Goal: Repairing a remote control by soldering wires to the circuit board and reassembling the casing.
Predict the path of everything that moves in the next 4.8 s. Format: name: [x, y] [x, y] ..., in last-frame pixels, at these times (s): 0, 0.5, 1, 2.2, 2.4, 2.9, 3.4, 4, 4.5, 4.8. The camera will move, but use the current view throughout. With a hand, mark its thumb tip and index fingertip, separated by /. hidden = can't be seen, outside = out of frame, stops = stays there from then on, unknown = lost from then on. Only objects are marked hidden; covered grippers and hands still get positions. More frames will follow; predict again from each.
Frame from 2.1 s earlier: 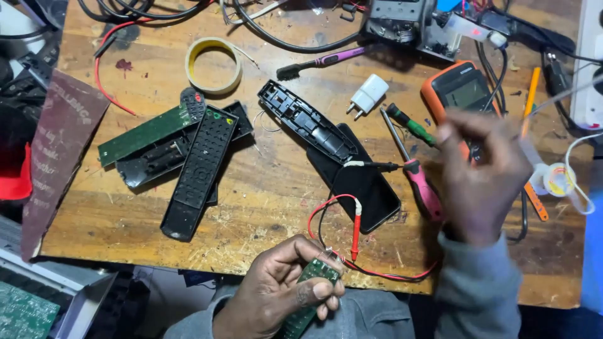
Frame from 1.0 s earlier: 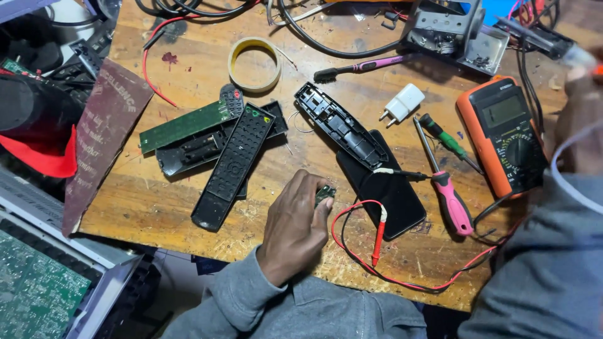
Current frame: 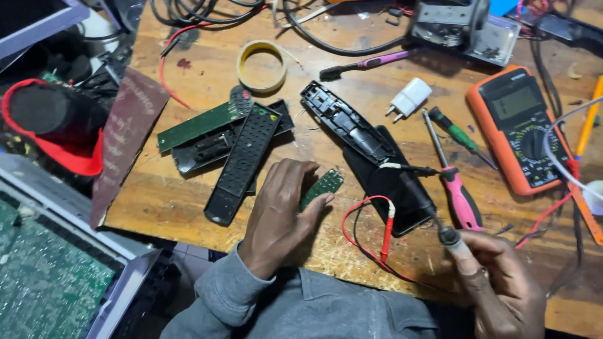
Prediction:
narrow green circuit board with orange back: [317, 191] [328, 179] stops
soldering iron: [451, 241] [438, 231] [434, 233] [587, 290] [525, 269] [468, 254] [440, 233] [440, 223] [421, 227] [395, 217]
maroon book cover: [127, 137] [130, 121] [141, 115] [136, 136] stops
thin solder wire: [302, 118] [302, 118] [302, 118] [302, 118] [302, 118] hidden hidden [357, 235] [327, 218] [337, 229]
left hand: [332, 195]/[317, 169] [137, 125]/[98, 107] [138, 124]/[136, 122] [354, 199]/[360, 188] [279, 155]/[283, 145] [294, 126]/[311, 132] [336, 201]/[338, 203] [343, 228]/[339, 238] [291, 206]/[292, 193] [329, 228]/[330, 229]
right hand: [459, 252]/[454, 237] [451, 243]/[414, 227] [435, 246]/[427, 233] [515, 246]/[542, 289] [471, 235]/[485, 282] [423, 229]/[446, 270] [379, 238]/[407, 264] [379, 242]/[413, 252] [374, 238]/[401, 254] [358, 225]/[384, 239]

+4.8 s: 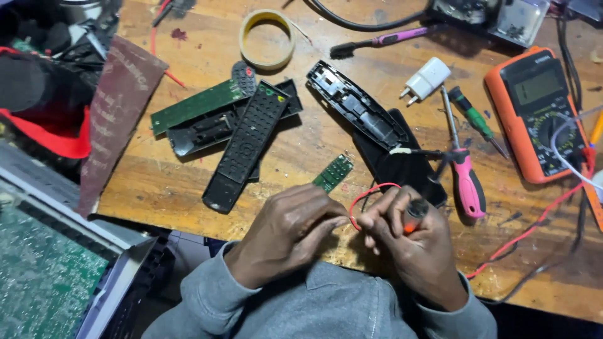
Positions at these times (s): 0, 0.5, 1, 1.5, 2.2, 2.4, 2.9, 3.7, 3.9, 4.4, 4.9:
narrow green circuit board with orange back: [330, 176] [330, 176] [330, 176] [330, 176] [330, 176] [330, 176] [330, 176] [349, 176] [355, 176] [404, 201] [414, 222]
soldering iron: [417, 209] [401, 215] [395, 221] [393, 220] [392, 219] [392, 219] [401, 217] [407, 215] [410, 214] [478, 208] [492, 222]
thin solder wire: [351, 219] [341, 165] [343, 167] [343, 168] [346, 169] [346, 170] [323, 160] [279, 180] stops
left hand: [343, 219]/[344, 220] [335, 171]/[335, 169] [334, 171]/[335, 170] [334, 171]/[334, 168] [344, 171]/[337, 169] [342, 171]/[337, 170] [315, 156]/[311, 159] [329, 181]/[326, 170] [325, 181]/[316, 175] [370, 215]/[362, 200] [390, 231]/[393, 211]
right hand: [372, 215]/[399, 230] [395, 232]/[409, 204] [395, 234]/[405, 220] [390, 231]/[403, 217] [390, 230]/[402, 218] [389, 230]/[402, 218] [399, 229]/[414, 216] [404, 230]/[422, 214] [408, 229]/[423, 214] [437, 211]/[438, 216] [404, 218]/[450, 228]

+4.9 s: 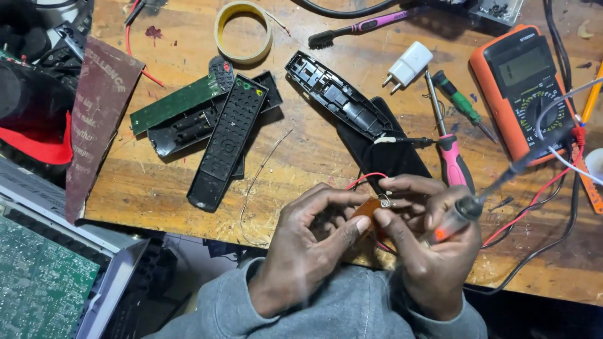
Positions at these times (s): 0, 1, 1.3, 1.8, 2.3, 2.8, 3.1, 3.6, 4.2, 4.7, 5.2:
narrow green circuit board with orange back: [364, 213] [351, 236] [349, 239] [352, 228] [343, 248] [332, 256] [328, 259] [316, 267] [307, 263] [325, 242] [333, 239]
soldering iron: [468, 208] [466, 216] [462, 201] [454, 217] [447, 229] [436, 244] [443, 249] [446, 243] [433, 238] [454, 236] [487, 269]
left hand: [368, 222]/[371, 202] [363, 228]/[365, 209] [364, 233]/[364, 213] [355, 216]/[356, 197] [350, 209]/[341, 214] [336, 213]/[324, 224] [335, 215]/[328, 224] [334, 220]/[338, 227] [320, 218]/[322, 225] [327, 214]/[332, 204] [369, 237]/[354, 217]
right hand: [381, 208]/[427, 216] [382, 206]/[424, 226] [378, 208]/[423, 224] [368, 212]/[415, 232] [354, 222]/[404, 240] [340, 234]/[391, 252] [340, 238]/[396, 255] [340, 244]/[399, 252] [326, 241]/[385, 249] [350, 225]/[403, 247] [368, 227]/[426, 259]

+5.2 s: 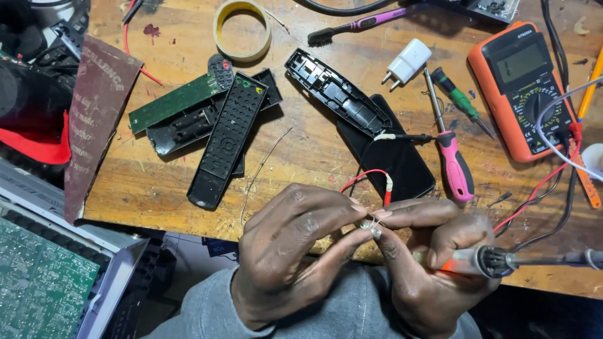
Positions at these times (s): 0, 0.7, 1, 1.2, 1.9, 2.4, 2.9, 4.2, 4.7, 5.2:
narrow green circuit board with orange back: [339, 234] [356, 227] [351, 228] [343, 229] [338, 217] [325, 190] [300, 204] [325, 202] [334, 198] [341, 198]
soldering iron: [492, 262] [493, 272] [488, 277] [484, 282] [472, 301] [394, 255] [373, 175] [401, 192] [418, 199] [422, 200]
left hand: [375, 232]/[360, 211] [366, 226]/[369, 210] [354, 227]/[363, 217] [347, 226]/[359, 219] [344, 223]/[345, 196] [282, 207]/[287, 187] [280, 204]/[286, 190] [275, 195]/[288, 176] [277, 194]/[279, 166] [309, 205]/[303, 169]
right hand: [372, 222]/[431, 253] [375, 229]/[432, 259] [369, 231]/[424, 263] [366, 235]/[421, 264] [364, 213]/[417, 269] [328, 229]/[361, 264] [310, 192]/[348, 203] [311, 218]/[370, 218] [317, 215]/[378, 221] [320, 211]/[380, 218]

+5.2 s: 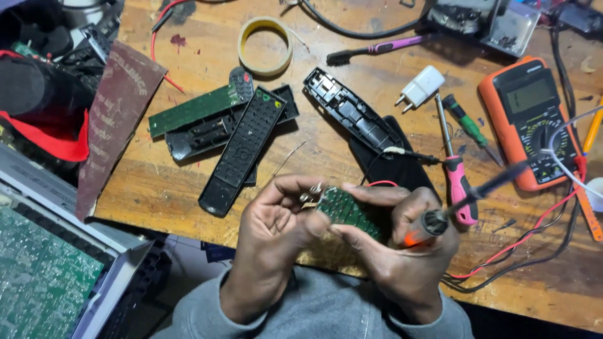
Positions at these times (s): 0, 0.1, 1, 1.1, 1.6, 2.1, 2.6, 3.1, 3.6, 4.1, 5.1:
narrow green circuit board with orange back: [356, 215] [355, 213] [296, 269] [290, 270] [310, 270] [314, 265] [348, 274] [390, 216] [502, 229] [477, 222] [473, 238]
soldering iron: [434, 222] [417, 210] [541, 52] [550, 47] [558, 44] [573, 43] [544, 23] [533, 15] stops
left hand: [326, 220]/[319, 184] [325, 206]/[316, 196] [328, 220]/[330, 208] [329, 220]/[330, 210] [334, 220]/[335, 211] [331, 211]/[335, 209] [350, 218]/[357, 217] [357, 182]/[361, 177] [395, 181]/[397, 171] [380, 175]/[381, 156] [406, 233]/[400, 196]
right hand: [335, 227]/[393, 238] [332, 232]/[389, 231] [537, 67]/[551, 33] [547, 61]/[557, 32] [561, 61]/[567, 32] [585, 55]/[585, 23] [556, 11]/outside [369, 222]/[377, 177] [427, 222]/[443, 201] [394, 224]/[442, 190] [446, 202]/[398, 179]

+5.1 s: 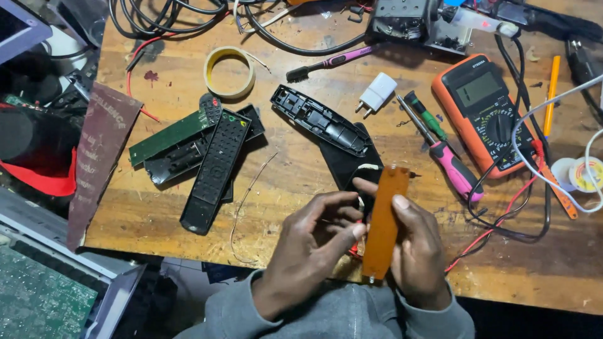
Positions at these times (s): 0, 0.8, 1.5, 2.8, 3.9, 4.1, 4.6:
narrow green circuit board with orange back: [384, 224] [265, 203] [265, 203] [265, 203] hidden hidden hidden
black remote front casing with button holes: [216, 171] [218, 149] [275, 186] stops
black rectangular remote back casing: [187, 153] [187, 153] [209, 143] [316, 158] [320, 167] stops
left hand: [363, 230]/[359, 196] [233, 181]/[214, 164] [185, 172]/[164, 139] [288, 201]/[277, 177] [311, 221]/[299, 211] [311, 218]/[291, 208] [314, 227]/[302, 215]
right hand: [401, 197]/[359, 180] [347, 158]/[358, 135] [364, 173]/[368, 162] [294, 192]/[339, 200] [324, 189]/[339, 188] [316, 190]/[340, 192] [314, 193]/[342, 198]

